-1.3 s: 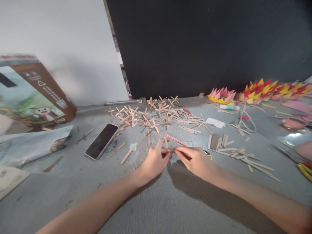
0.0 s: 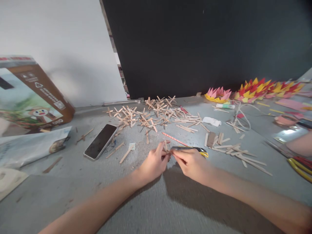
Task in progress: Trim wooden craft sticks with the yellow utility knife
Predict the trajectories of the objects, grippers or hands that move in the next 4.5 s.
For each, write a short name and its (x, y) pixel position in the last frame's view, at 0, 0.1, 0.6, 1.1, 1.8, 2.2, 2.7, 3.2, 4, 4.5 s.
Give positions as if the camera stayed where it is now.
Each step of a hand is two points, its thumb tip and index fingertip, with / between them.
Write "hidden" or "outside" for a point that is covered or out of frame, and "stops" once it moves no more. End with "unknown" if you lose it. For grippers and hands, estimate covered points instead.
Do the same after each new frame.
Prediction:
yellow utility knife: (194, 150) (194, 150) (194, 150) (194, 150) (186, 143) (177, 147) (175, 150) (173, 151) (167, 154) (168, 153)
short wooden stick piece: (169, 152) (169, 152) (172, 159) hidden hidden hidden hidden hidden hidden hidden
left hand: (169, 155)/(170, 144) (169, 155)/(171, 144) (170, 150)/(165, 136) (172, 156)/(167, 141) (174, 159)/(168, 145) (175, 161)/(168, 146) (175, 161)/(168, 146) (174, 161)/(168, 146) (176, 158)/(168, 149) (170, 157)/(166, 151)
right hand: (176, 155)/(174, 163) (176, 155)/(176, 163) (186, 174)/(171, 164) (191, 136)/(191, 136) (188, 149)/(191, 146) (181, 151)/(185, 152) (179, 152)/(183, 152) (180, 151)/(182, 149) (178, 151)/(182, 154) (175, 152)/(181, 152)

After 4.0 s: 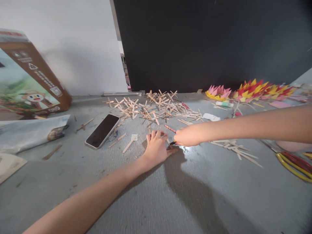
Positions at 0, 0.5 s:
left hand: (178, 150)/(170, 141) (172, 148)/(167, 142)

